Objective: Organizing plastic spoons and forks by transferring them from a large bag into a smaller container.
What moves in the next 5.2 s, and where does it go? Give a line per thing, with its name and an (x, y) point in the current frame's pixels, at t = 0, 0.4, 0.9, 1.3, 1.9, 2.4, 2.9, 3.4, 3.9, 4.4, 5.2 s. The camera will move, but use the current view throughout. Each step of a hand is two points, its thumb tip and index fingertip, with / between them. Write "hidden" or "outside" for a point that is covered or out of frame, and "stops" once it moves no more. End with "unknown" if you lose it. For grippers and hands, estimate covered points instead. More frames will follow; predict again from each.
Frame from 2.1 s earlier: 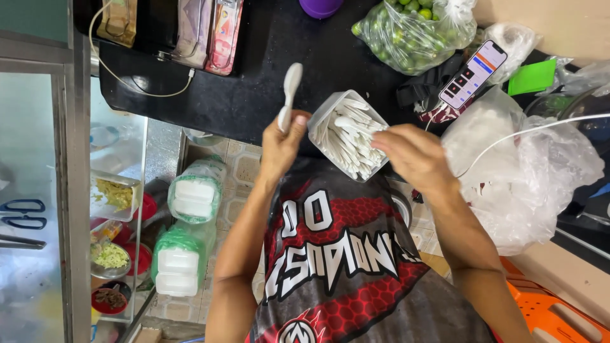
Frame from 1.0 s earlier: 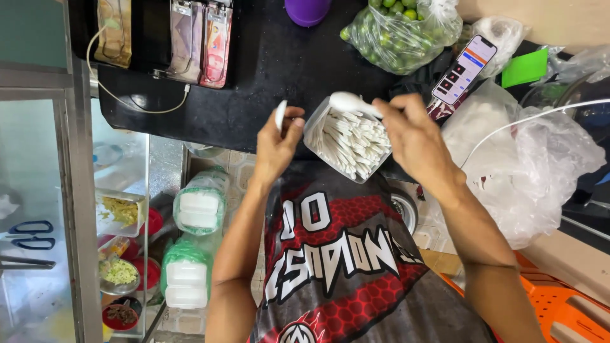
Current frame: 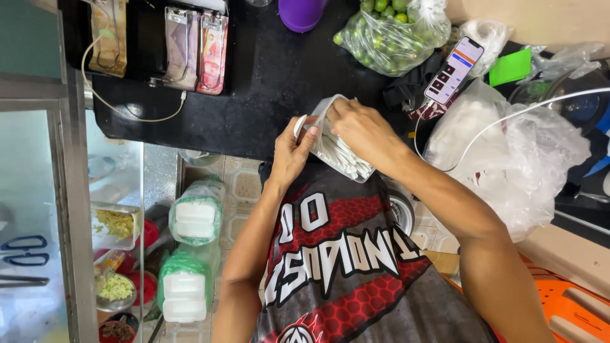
small clear square cutlery container: (343, 139) (344, 139) (345, 138) (349, 136) (347, 135) (347, 135) (347, 135) (348, 135) (367, 137) (374, 133) (359, 131)
white plastic spoon: (299, 129) (299, 128) (299, 129) (292, 141) (282, 139) (321, 133) (348, 122) hidden hidden hidden hidden
left hand: (316, 127)/(318, 118) (316, 128)/(317, 118) (315, 130)/(314, 118) (310, 140)/(309, 123) (293, 141)/(298, 128) (297, 124)/(337, 104) (339, 158)/(333, 131) (318, 156)/(308, 128) (324, 122)/(325, 111) (349, 128)/(338, 133) (335, 126)/(326, 122)
right hand: (341, 115)/(336, 118) (352, 135)/(344, 131) (341, 123)/(332, 119) (327, 144)/(311, 133) (335, 144)/(317, 136) (355, 158)/(354, 140) (367, 131)/(358, 135) (318, 141)/(324, 144) (468, 175)/(465, 164) (475, 173)/(478, 167) (517, 197)/(517, 182)

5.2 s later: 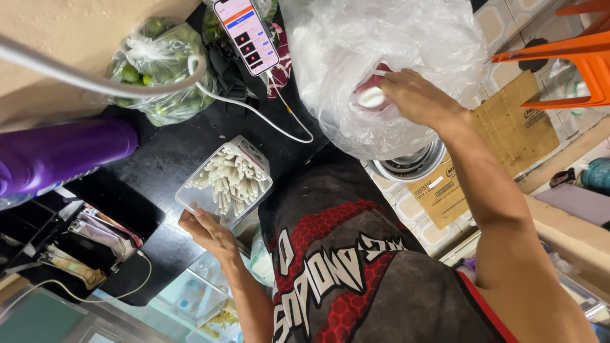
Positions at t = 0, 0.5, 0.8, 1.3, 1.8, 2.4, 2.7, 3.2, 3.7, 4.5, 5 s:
bunch of white plastic spoons: (374, 94) (268, 158) (179, 224) (161, 232) (154, 218) (107, 264) (118, 261) (161, 233) (160, 233) (142, 251) (122, 249)
white plastic spoon: hidden hidden hidden hidden hidden (152, 254) (161, 233) hidden hidden hidden hidden
left hand: (196, 212)/(196, 208) (189, 244)/(176, 231) (218, 242)/(228, 237) (171, 258)/(197, 256) (169, 248)/(188, 248) (137, 260)/(140, 246) (146, 260)/(139, 247) (182, 235)/(180, 229) (180, 236)/(181, 228) (163, 265)/(173, 249) (143, 265)/(167, 243)
right hand: (390, 99)/(379, 84) (267, 164)/(259, 160) (170, 253)/(188, 254) (173, 235)/(194, 237) (163, 218)/(172, 226) (169, 243)/(149, 242) (174, 218)/(163, 220) (184, 231)/(189, 228) (165, 242)/(170, 234) (148, 244)/(132, 248) (147, 238)/(153, 234)

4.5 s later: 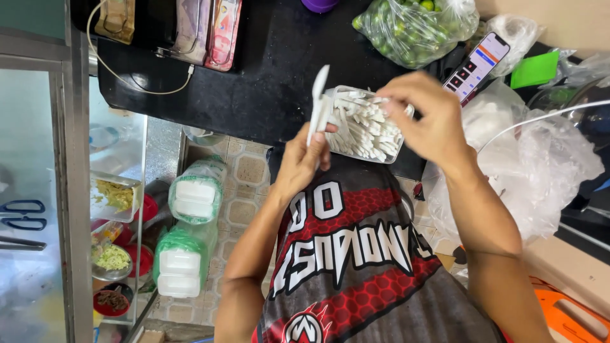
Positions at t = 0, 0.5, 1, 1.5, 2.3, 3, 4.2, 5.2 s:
bunch of white plastic spoons: (318, 105) (330, 89) (327, 88) (309, 73) (312, 87) (273, 73) (311, 87) hidden
left hand: (320, 134)/(335, 132) (334, 121)/(352, 127) (324, 113)/(333, 126) (310, 100)/(323, 101) (311, 115)/(324, 107) (279, 105)/(302, 99) (330, 116)/(355, 114) (325, 132)/(325, 112)
right hand: (376, 117)/(368, 104) (374, 111)/(367, 111) (379, 115)/(380, 103) (389, 125)/(379, 126) (345, 132)/(339, 125) (378, 98)/(377, 93) (349, 123)/(350, 108) (339, 108)/(343, 109)

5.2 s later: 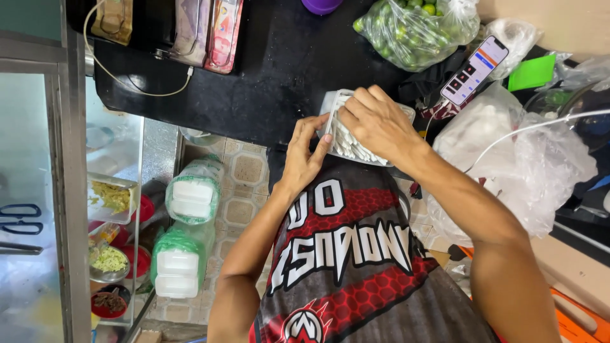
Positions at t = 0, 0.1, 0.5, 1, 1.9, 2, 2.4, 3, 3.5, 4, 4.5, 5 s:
small clear square cutlery container: (364, 129) (364, 130) (368, 130) (364, 138) (369, 118) (366, 120) (367, 121) (367, 121) (366, 100) (398, 82) (424, 143) hidden
left hand: (328, 136)/(327, 116) (329, 137)/(327, 116) (328, 137)/(328, 117) (323, 141)/(323, 121) (328, 118)/(328, 108) (323, 110)/(324, 100) (352, 140)/(339, 107) (346, 136)/(344, 95) (335, 89)/(326, 68) (273, 194)/(272, 186) (232, 202)/(236, 201) (157, 243)/(162, 237)
right hand: (343, 113)/(346, 114) (346, 113)/(348, 115) (352, 131)/(350, 133) (342, 136)/(346, 136) (408, 119)/(408, 105) (403, 124)/(403, 104) (378, 160)/(414, 108) (368, 164)/(402, 106) (373, 150)/(389, 81) (402, 125)/(439, 78) (301, 201)/(298, 176) (144, 255)/(154, 248)

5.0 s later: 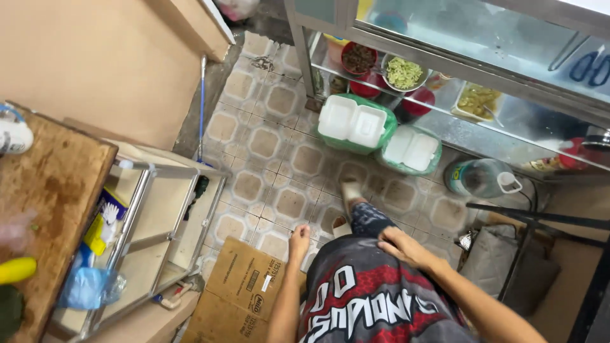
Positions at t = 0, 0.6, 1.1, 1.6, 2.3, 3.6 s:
left hand: (306, 229)/(307, 227) (245, 173)/(245, 176) (227, 94)/(227, 99) (219, 28)/(218, 43) (222, 25)/(220, 30) outside
right hand: (378, 243)/(379, 244) (294, 100)/(290, 98) (311, 98)/(317, 102) (273, 90)/(274, 90) (289, 109)/(293, 112) outside

